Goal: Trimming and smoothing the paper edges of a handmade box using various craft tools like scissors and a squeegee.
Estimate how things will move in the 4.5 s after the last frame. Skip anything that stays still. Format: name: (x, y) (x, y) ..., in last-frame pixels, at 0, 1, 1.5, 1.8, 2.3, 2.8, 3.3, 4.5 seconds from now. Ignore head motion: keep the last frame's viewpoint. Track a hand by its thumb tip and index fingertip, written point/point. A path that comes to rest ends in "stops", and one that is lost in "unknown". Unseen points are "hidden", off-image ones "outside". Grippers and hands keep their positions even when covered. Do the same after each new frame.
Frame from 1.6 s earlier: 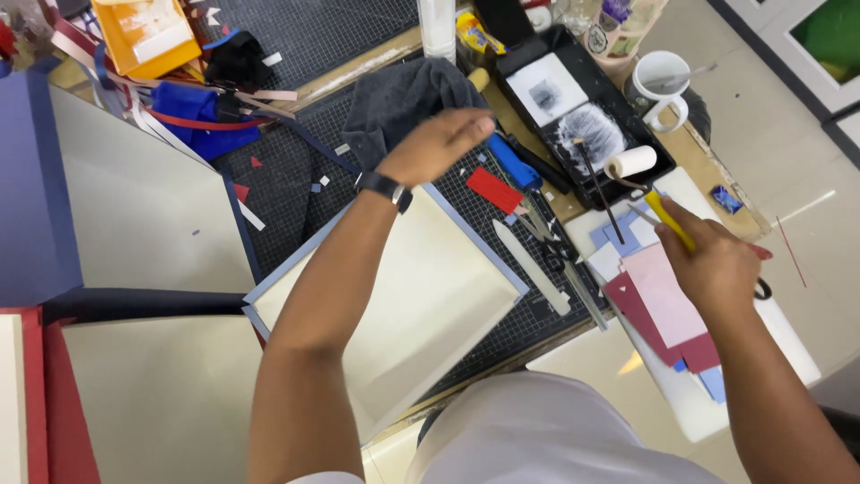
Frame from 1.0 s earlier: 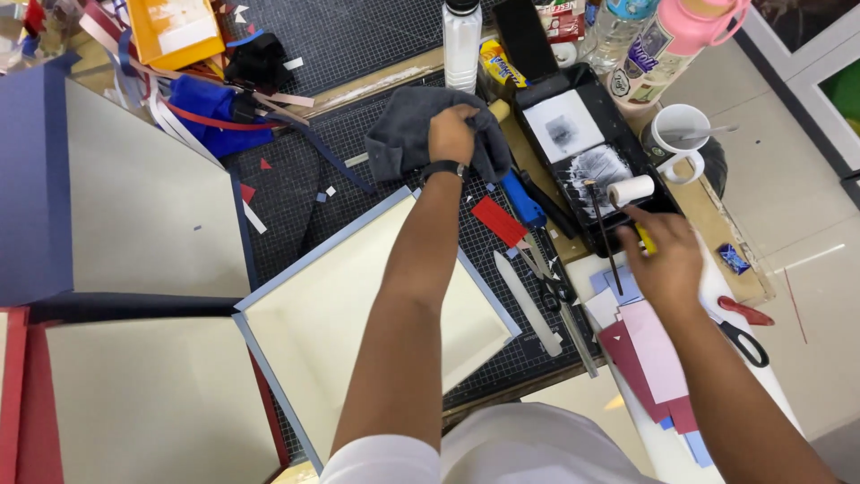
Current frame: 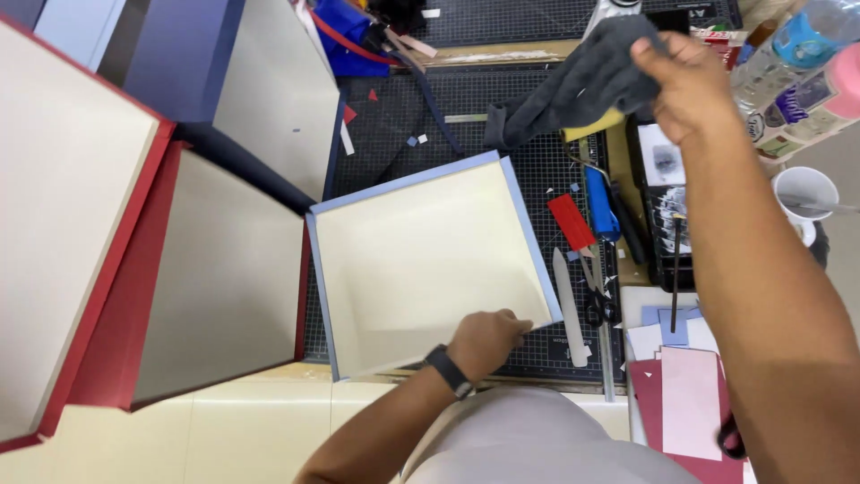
light blue box with white interior: (430, 262) (386, 257) (390, 278) (402, 281) (408, 267) (411, 262) (407, 268) (404, 269)
dark grey cloth: (585, 81) (498, 267) (526, 212) (521, 169) (515, 113) stops
white bone folder: (568, 307) (568, 307) (568, 307) (568, 307) (568, 307) (559, 282) (571, 239) (475, 388)
left hand: (516, 335)/(526, 330) (443, 374)/(449, 364) (444, 399)/(436, 396) (456, 401)/(472, 386) (469, 374)/(475, 321) (521, 289)/(499, 244) (522, 294)/(500, 251) (524, 287)/(520, 244)
right hand: (636, 44)/(639, 45) (451, 354)/(455, 327) (495, 198)/(496, 175) unknown

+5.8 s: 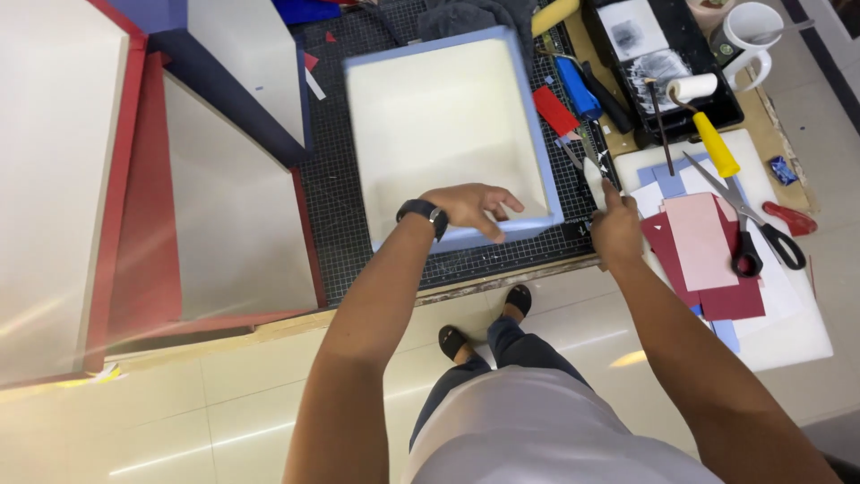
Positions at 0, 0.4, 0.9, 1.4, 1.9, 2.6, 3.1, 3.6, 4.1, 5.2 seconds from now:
white bone folder: (595, 186) (588, 188) (576, 193) (560, 199) stops
left hand: (500, 239)/(516, 211) (504, 225)/(504, 226) (509, 227)/(503, 222) (508, 226)/(504, 218) (496, 228)/(493, 219) (434, 225)/(429, 224) (407, 226)/(402, 224) (391, 228)/(383, 225) (379, 227)/(368, 226) (386, 227)/(379, 225)
right hand: (597, 212)/(605, 181) (531, 175)/(545, 153) (541, 169)/(558, 145) (534, 219)/(522, 220) (531, 219)/(520, 219) (485, 222)/(478, 225) (445, 219)/(439, 225) (413, 225)/(405, 221) (405, 224)/(399, 226) (535, 218)/(519, 216)

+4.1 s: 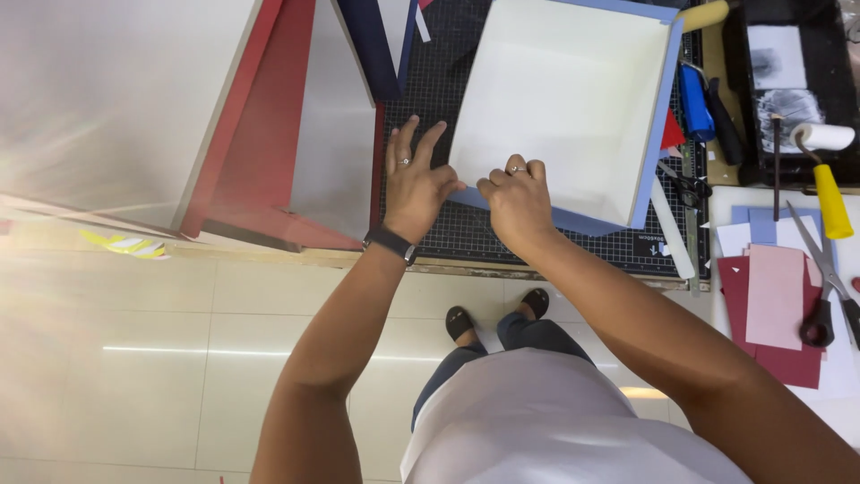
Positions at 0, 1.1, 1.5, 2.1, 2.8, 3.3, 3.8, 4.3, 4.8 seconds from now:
white bone folder: (671, 227) (671, 227) (671, 227) (748, 157) (669, 191) (689, 189) (542, 223) (611, 212) (681, 33)
left hand: (464, 185)/(454, 180) (473, 187)/(465, 183) (478, 196)/(485, 162) (530, 225)/(521, 197) (472, 156)/(446, 104) (470, 153)/(446, 104) (474, 151)/(449, 103) (475, 154)/(446, 113) (475, 122)/(460, 116)
right hand: (490, 190)/(483, 190) (629, 222)/(613, 214) (685, 198)/(689, 171) (732, 205)/(741, 197) (668, 226)/(673, 200) (684, 217)/(689, 197) (555, 264)/(549, 259) (598, 235)/(604, 216) (641, 117)/(674, 98)

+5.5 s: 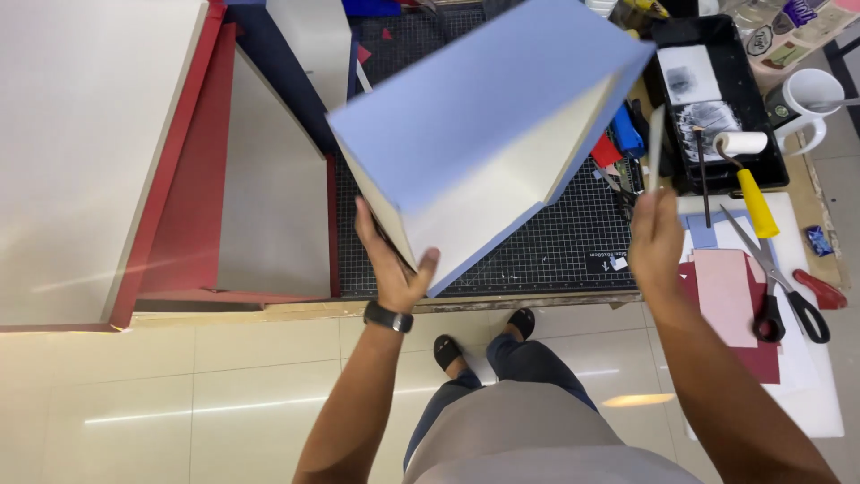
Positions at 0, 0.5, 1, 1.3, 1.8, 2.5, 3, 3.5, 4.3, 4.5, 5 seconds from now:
light blue box with white interior: (484, 141) (521, 163) (534, 169) (528, 163) (535, 169) (539, 161) (544, 139) (548, 138) (536, 146) stops
white bone folder: (656, 148) (559, 244) (578, 236) (572, 232) (525, 284) (561, 251) (535, 244) (508, 270) (501, 267) (499, 265) (477, 289)
left hand: (436, 254)/(357, 201) (472, 291)/(395, 249) (467, 294)/(398, 251) (468, 296)/(397, 250) (467, 295)/(398, 250) (466, 294)/(395, 247) (462, 266)/(398, 221) (460, 269)/(399, 222) (473, 249)/(382, 193) stops
right hand: (650, 198)/(635, 205) (571, 268)/(568, 251) (582, 246)/(579, 237) (579, 246)/(574, 230) (531, 296)/(526, 286) (559, 261)/(564, 263) (552, 280)/(549, 280) (519, 295)/(517, 286) (519, 305)/(515, 296) (521, 289)/(512, 271) (499, 317)/(490, 294)

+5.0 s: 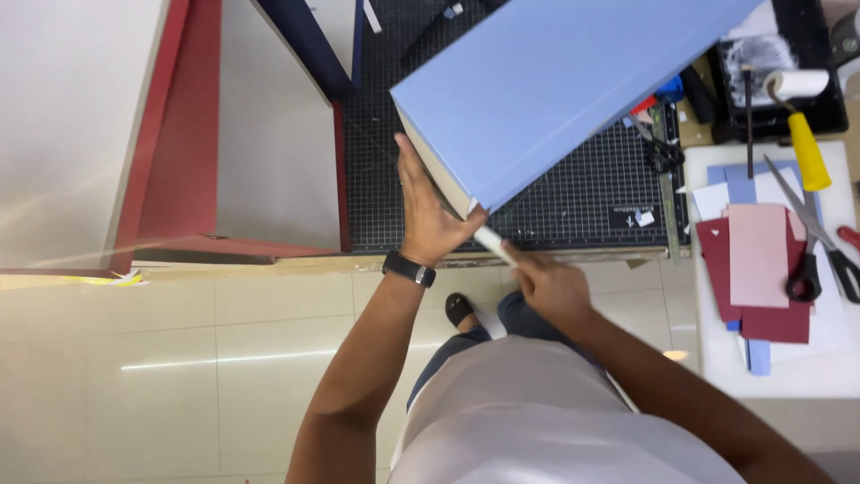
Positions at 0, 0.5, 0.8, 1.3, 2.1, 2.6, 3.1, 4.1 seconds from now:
white bone folder: (493, 243) (491, 245) (489, 245) (574, 187) (501, 233) (498, 239) (490, 250) (515, 223)
right hand: (516, 272)/(506, 248) (509, 269)/(494, 238) (510, 270)/(494, 239) (579, 214)/(580, 193) (514, 268)/(510, 253) (516, 262)/(505, 234) (511, 275)/(493, 244) (532, 251)/(532, 244)

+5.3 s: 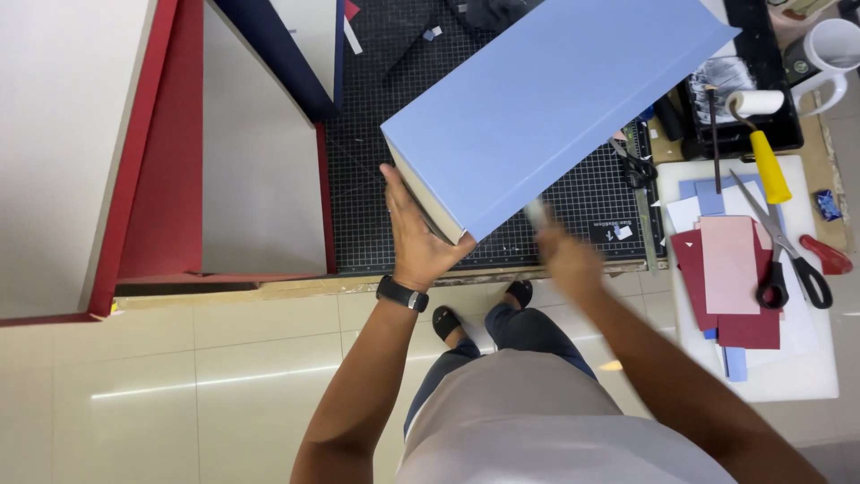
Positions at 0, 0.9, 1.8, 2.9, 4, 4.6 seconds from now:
light blue box with white interior: (554, 108) (546, 107) (551, 106) (550, 105) (467, 130) (467, 130)
white bone folder: (537, 215) (577, 180) (486, 260) (522, 223) (609, 161) (548, 262)
left hand: (481, 230)/(381, 165) (473, 233)/(378, 163) (481, 227)/(382, 159) (486, 225)/(383, 158) (473, 196)/(488, 188) (471, 192)/(488, 188)
right hand: (548, 244)/(552, 240) (580, 199)/(580, 179) (496, 284)/(499, 273) (535, 255)/(532, 250) (630, 182)/(617, 165) (576, 287)/(557, 275)

